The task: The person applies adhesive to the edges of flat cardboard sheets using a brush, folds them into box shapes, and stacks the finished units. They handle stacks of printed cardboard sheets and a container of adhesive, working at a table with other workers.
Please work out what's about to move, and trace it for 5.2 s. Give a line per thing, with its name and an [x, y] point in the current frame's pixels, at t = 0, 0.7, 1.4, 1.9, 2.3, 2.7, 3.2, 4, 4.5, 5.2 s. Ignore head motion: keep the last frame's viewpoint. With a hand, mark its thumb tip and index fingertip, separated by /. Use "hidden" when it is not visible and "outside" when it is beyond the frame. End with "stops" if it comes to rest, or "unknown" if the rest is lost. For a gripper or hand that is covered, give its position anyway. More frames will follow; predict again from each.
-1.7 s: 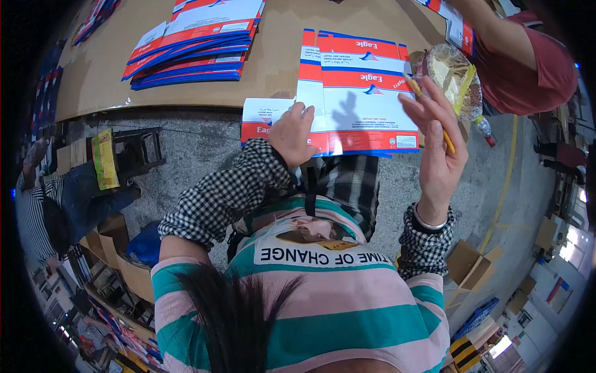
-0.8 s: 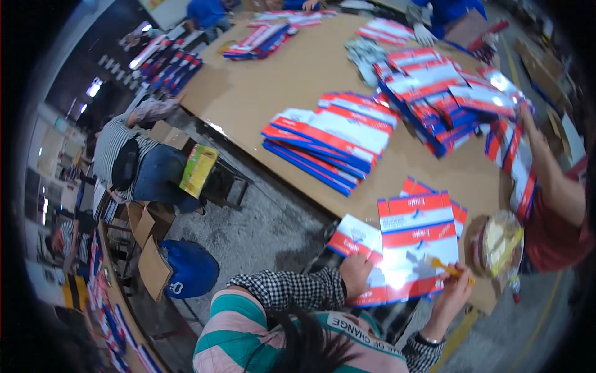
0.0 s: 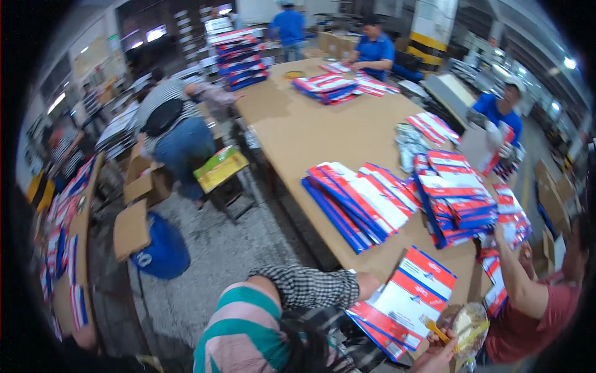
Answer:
yellow glue brush: [438, 331] [432, 333] [431, 331] [429, 323] [432, 316] [430, 329] [427, 335] [428, 339] [414, 317] [398, 314]
flat red, white and blue Eagle carton: [414, 297] [406, 309] [406, 307] [408, 309] [406, 308] [406, 307] [404, 306] [411, 308] stops
left hand: [365, 292]/[369, 290] [367, 288]/[372, 286] [369, 287]/[373, 282] [370, 289]/[378, 285] [369, 287]/[378, 284] [365, 289]/[372, 282] [365, 290]/[368, 281] [383, 287]/[370, 291] [375, 296]/[373, 292] [368, 301]/[372, 294]
right hand: [459, 339]/[450, 330] [450, 339]/[441, 334] [450, 336]/[441, 331] [449, 322]/[439, 315] [454, 322]/[444, 316] [449, 337]/[440, 331] [444, 342]/[435, 336] [445, 346]/[436, 338] [432, 321]/[423, 316] [415, 314]/[409, 310]

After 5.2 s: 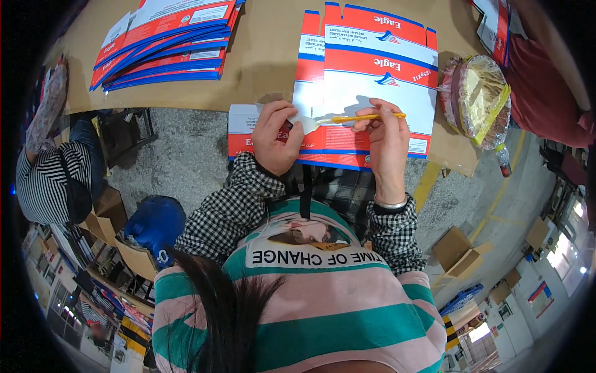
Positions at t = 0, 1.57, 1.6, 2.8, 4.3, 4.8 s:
yellow glue brush: [359, 118] [360, 127] [363, 126] [355, 112] [392, 103] [455, 168]
flat red, white and blue Eagle carton: [377, 96] [377, 98] [377, 98] [377, 89] [376, 93] [353, 108]
left hand: [297, 125]/[293, 111] [297, 124]/[294, 112] [298, 124]/[294, 112] [297, 127]/[294, 113] [304, 117]/[301, 108] [267, 135]/[256, 143]
right hand: [387, 107]/[372, 102] [378, 118]/[367, 112] [378, 118]/[367, 113] [370, 101]/[361, 99] [425, 98]/[410, 94] [485, 181]/[478, 165]

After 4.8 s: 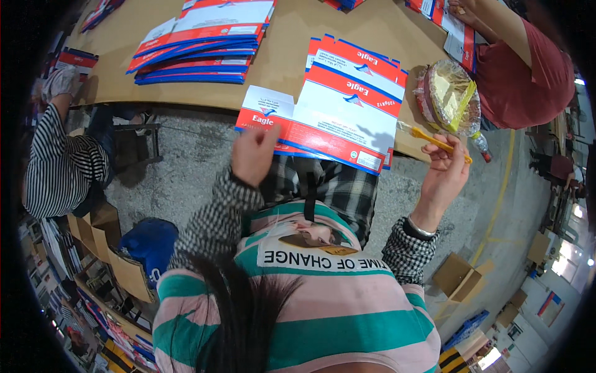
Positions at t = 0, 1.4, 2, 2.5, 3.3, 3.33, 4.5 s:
yellow glue brush: [433, 141] [448, 134] [433, 130] [434, 132] [423, 129] [425, 127] [439, 117]
flat red, white and blue Eagle carton: [346, 110] [216, 16] stops
flat red, white and blue Eagle carton: [319, 48] [319, 48] [349, 109] [350, 90] [350, 74] [354, 75] [358, 72]
left hand: [278, 130]/[267, 140] [247, 80]/[240, 81] [285, 135]/[281, 109] [287, 107]/[278, 97] [294, 87]/[286, 90] [297, 86]/[288, 89] [287, 95]/[290, 96]
right hand: [460, 145]/[451, 135] [484, 148]/[471, 130] [465, 137]/[454, 127] [460, 137]/[451, 129] [452, 131]/[442, 124] [453, 131]/[444, 124] [469, 122]/[456, 111]

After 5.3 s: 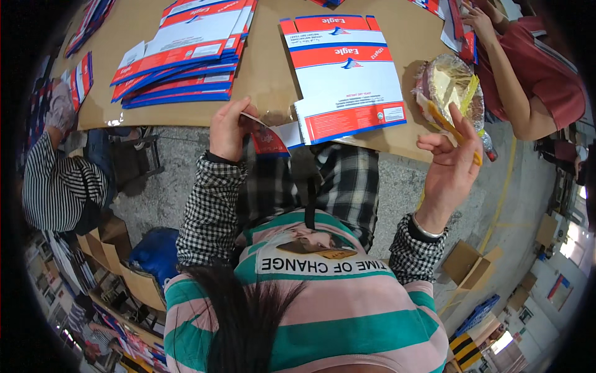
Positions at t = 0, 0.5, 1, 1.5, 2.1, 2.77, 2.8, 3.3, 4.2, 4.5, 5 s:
yellow glue brush: [447, 126] [365, 129] [480, 117] [511, 156] [452, 142] [492, 294] [463, 303] [305, 197] [361, 156] [338, 138] [320, 136]
flat red, white and blue Eagle carton: [347, 82] [332, 106] [372, 109] [356, 87] [369, 51] [316, 5] outside [345, 64] [391, 91] [394, 91] [400, 93]
left hand: [244, 98]/[251, 111] [223, 117]/[233, 129] [240, 160]/[235, 160] [369, 98]/[356, 71] [314, 78]/[313, 59] [293, 71]/[301, 62] [299, 71]/[307, 60] [290, 106]/[304, 74] [294, 118]/[294, 84] [293, 116]/[298, 87] [295, 115]/[298, 81]
right hand: [475, 143]/[457, 118] [329, 158]/[340, 127] [417, 121]/[421, 107] [424, 178]/[430, 176] [432, 131]/[444, 118] [514, 278]/[532, 238] [507, 272]/[515, 232] [412, 163]/[314, 124] [392, 138]/[371, 132] [346, 120]/[334, 111] [320, 121]/[313, 115]

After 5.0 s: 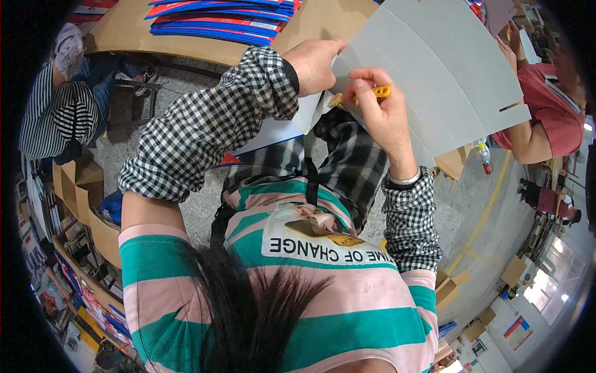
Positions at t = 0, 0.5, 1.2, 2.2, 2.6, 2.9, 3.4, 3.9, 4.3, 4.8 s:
yellow glue brush: [354, 96] [354, 92] [402, 102] [467, 97] [475, 101] [493, 122] [370, 140] [326, 149] [310, 175] [322, 183]
flat red, white and blue Eagle carton: [433, 79] [436, 79] [437, 69] [336, 59] [338, 61] [343, 59] [351, 75] [350, 102] [371, 138] [367, 133]
left hand: [329, 76]/[340, 48] [332, 75]/[343, 48] [330, 72]/[344, 54] [352, 55]/[349, 41] [285, 99]/[275, 93] [296, 101]/[293, 101] [260, 144]/[269, 139] [255, 186]/[261, 184] [270, 183]/[272, 187] [269, 198]/[293, 191]
right hand: [360, 81]/[352, 76] [356, 78]/[349, 75] [432, 83]/[417, 72] [476, 93]/[473, 94] [486, 95]/[483, 97] [514, 129]/[509, 123] [412, 132]/[395, 117] [368, 125]/[344, 105] [316, 162]/[309, 145] [330, 165]/[322, 151]

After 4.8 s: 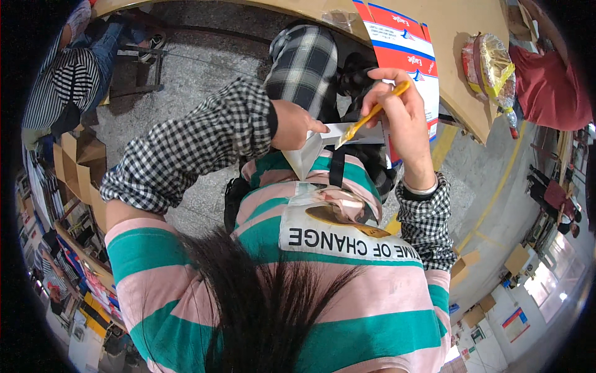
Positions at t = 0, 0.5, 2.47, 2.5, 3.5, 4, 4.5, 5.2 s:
yellow glue brush: [372, 113] [342, 122] [457, 82] [463, 83] [500, 95] [495, 97] [484, 98] [481, 97]
flat red, white and blue Eagle carton: [410, 75] [408, 99] [378, 35] [377, 33] outside outside outside outside
left hand: [301, 141]/[326, 135] [287, 140]/[301, 139] [282, 118]/[280, 118] [285, 114]/[284, 116] [348, 75]/[358, 65] [358, 67]/[366, 54] [367, 52]/[371, 36] [374, 37]/[379, 23]
right hand: [383, 92]/[373, 78] [350, 109]/[342, 96] [499, 80]/[485, 62] [505, 84]/[490, 66] [537, 103]/[527, 83] [532, 106]/[521, 84] [516, 104]/[509, 89] [506, 105]/[501, 93]

